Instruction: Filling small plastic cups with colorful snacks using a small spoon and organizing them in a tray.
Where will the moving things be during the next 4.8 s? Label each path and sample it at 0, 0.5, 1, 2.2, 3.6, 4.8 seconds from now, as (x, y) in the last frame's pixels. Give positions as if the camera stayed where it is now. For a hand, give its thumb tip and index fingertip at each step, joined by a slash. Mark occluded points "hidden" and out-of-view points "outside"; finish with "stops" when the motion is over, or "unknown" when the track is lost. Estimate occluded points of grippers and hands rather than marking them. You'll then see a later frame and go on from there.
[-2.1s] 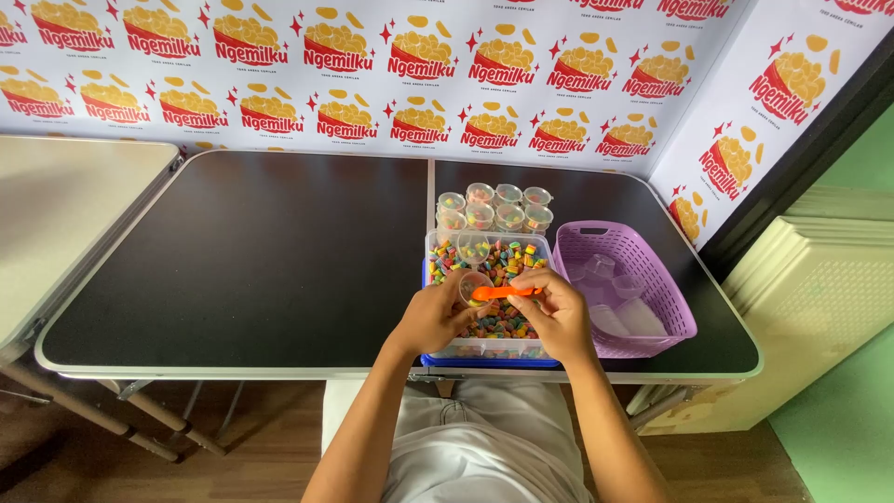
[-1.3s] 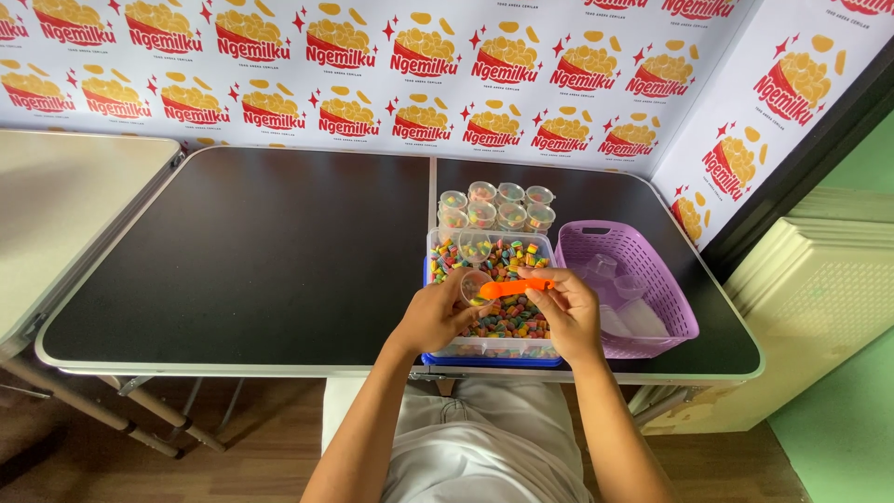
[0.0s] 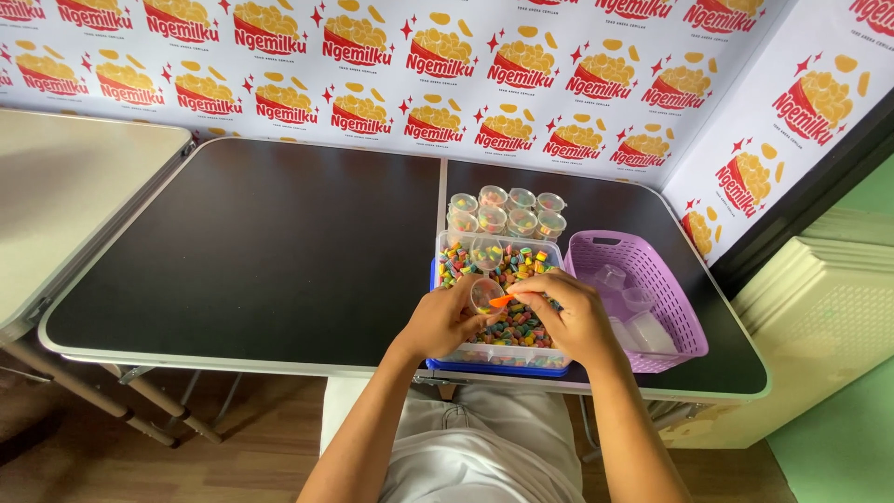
small orange plastic spoon: (508, 298) (524, 285) (529, 277) (523, 297) (500, 288) (493, 287)
right hand: (519, 291)/(509, 289) (545, 280)/(539, 277) (535, 274)/(543, 259) (522, 295)/(512, 300) (503, 282)/(500, 289) (493, 280)/(494, 294)

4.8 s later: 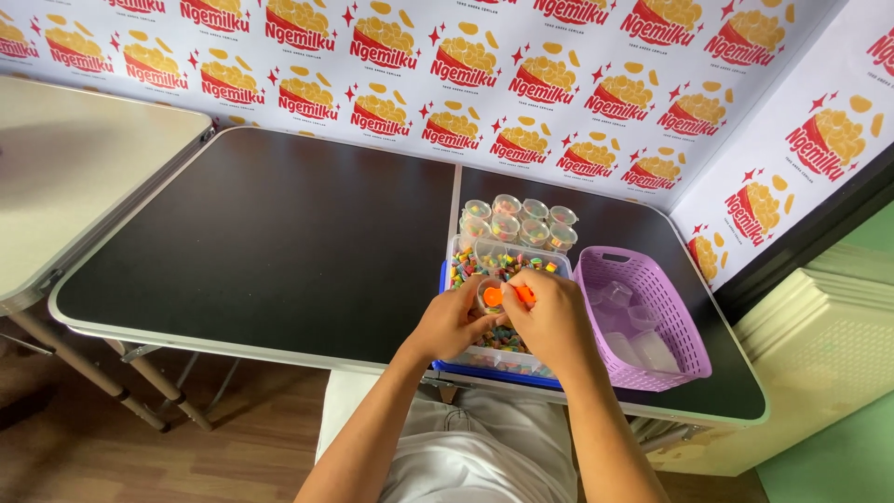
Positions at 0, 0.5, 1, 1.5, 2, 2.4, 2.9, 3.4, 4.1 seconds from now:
small orange plastic spoon: (510, 295) (505, 296) (543, 278) (547, 301) (522, 300) (524, 304) (532, 295) (527, 285) (507, 286)
right hand: (510, 288)/(510, 302) (504, 291)/(499, 297) (547, 273)/(545, 275) (549, 297)/(547, 296) (520, 297)/(517, 300) (527, 295)/(519, 302) (539, 289)/(530, 292) (533, 281)/(524, 285) (502, 283)/(493, 276)

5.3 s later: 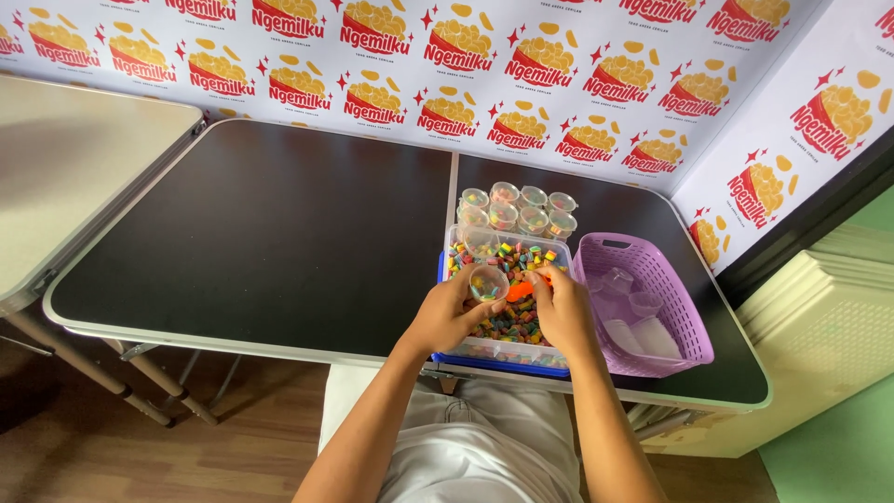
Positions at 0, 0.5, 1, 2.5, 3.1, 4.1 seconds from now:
small orange plastic spoon: (524, 289) (516, 304) (519, 309) (517, 301) (518, 302) (530, 291)
right hand: (533, 275)/(528, 281) (524, 280)/(521, 305) (528, 283)/(526, 315) (524, 283)/(516, 303) (528, 281)/(518, 301) (552, 283)/(539, 283)

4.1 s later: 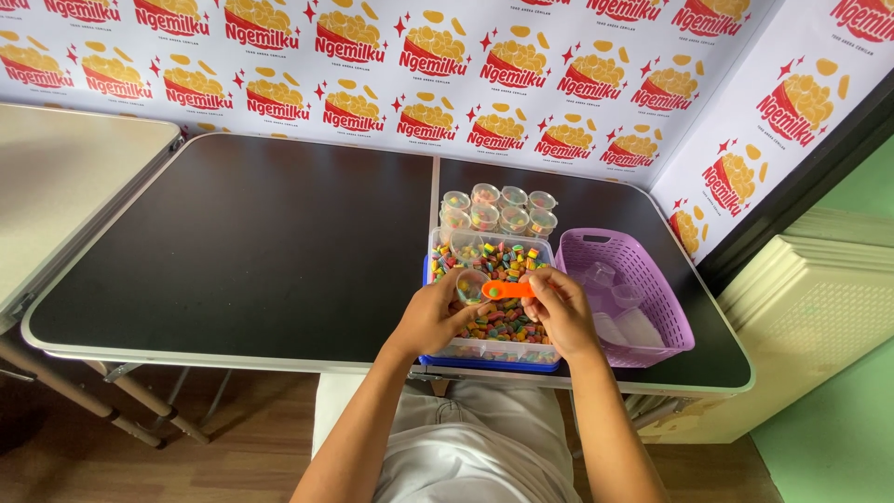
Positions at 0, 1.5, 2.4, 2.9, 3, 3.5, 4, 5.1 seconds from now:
right hand: (533, 280)/(521, 281) (522, 283)/(515, 285) (519, 283)/(513, 306) (507, 284)/(501, 299) (506, 285)/(502, 308) (516, 291)/(515, 311) (521, 285)/(521, 310) (541, 278)/(529, 281)

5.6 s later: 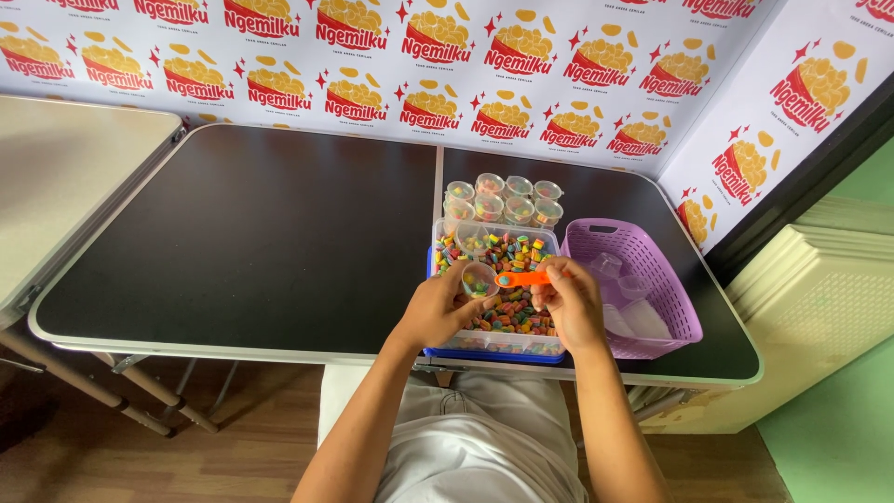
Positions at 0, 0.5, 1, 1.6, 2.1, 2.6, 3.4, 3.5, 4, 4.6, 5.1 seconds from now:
small orange plastic spoon: (525, 278) (509, 275) (505, 279) (510, 278) (517, 277) (569, 274) (560, 327) (587, 333) stops
small clear cup with hinged lid: (479, 281) (481, 283) (480, 282) (480, 283) (481, 282) (477, 277) (476, 278) (478, 278) (480, 290) (505, 293) (510, 300)
left hand: (491, 304)/(490, 277) (491, 304)/(486, 275) (491, 303)/(487, 275) (491, 303)/(486, 274) (489, 303)/(485, 274) (491, 301)/(484, 272) (490, 297)/(485, 273) (488, 300)/(481, 270) (490, 311)/(485, 291) (500, 310)/(507, 268) (505, 310)/(509, 289)
right hand: (550, 269)/(537, 270) (520, 285)/(515, 268) (519, 286)/(513, 272) (521, 282)/(514, 278) (526, 276)/(521, 273) (586, 276)/(583, 269) (558, 324)/(568, 317) (501, 299)/(532, 265) (471, 308)/(492, 247) (514, 303)/(510, 281) (515, 309)/(514, 292)

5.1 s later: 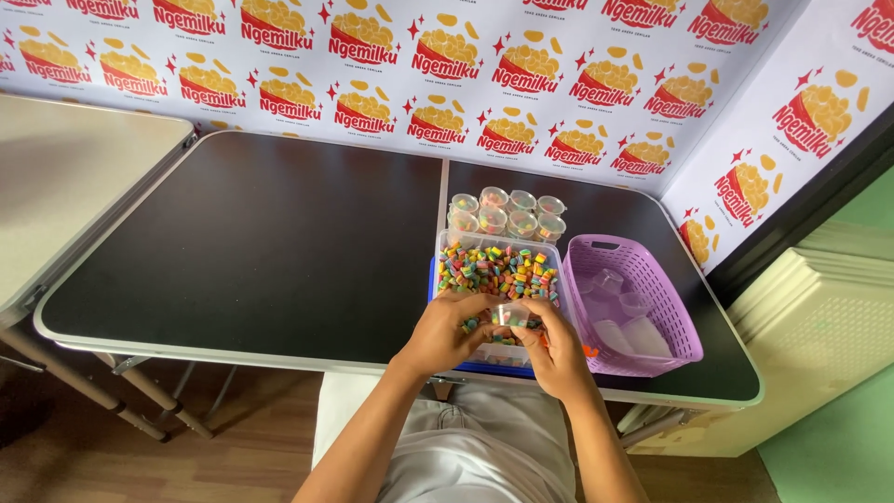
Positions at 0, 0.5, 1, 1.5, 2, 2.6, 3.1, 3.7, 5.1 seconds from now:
left hand: (505, 326)/(510, 305) (504, 330)/(508, 300) (501, 327)/(504, 301) (501, 334)/(499, 306) (502, 340)/(498, 312) (496, 334)/(490, 310) (497, 332)/(496, 308) (500, 328)/(505, 303) (490, 332)/(484, 311)

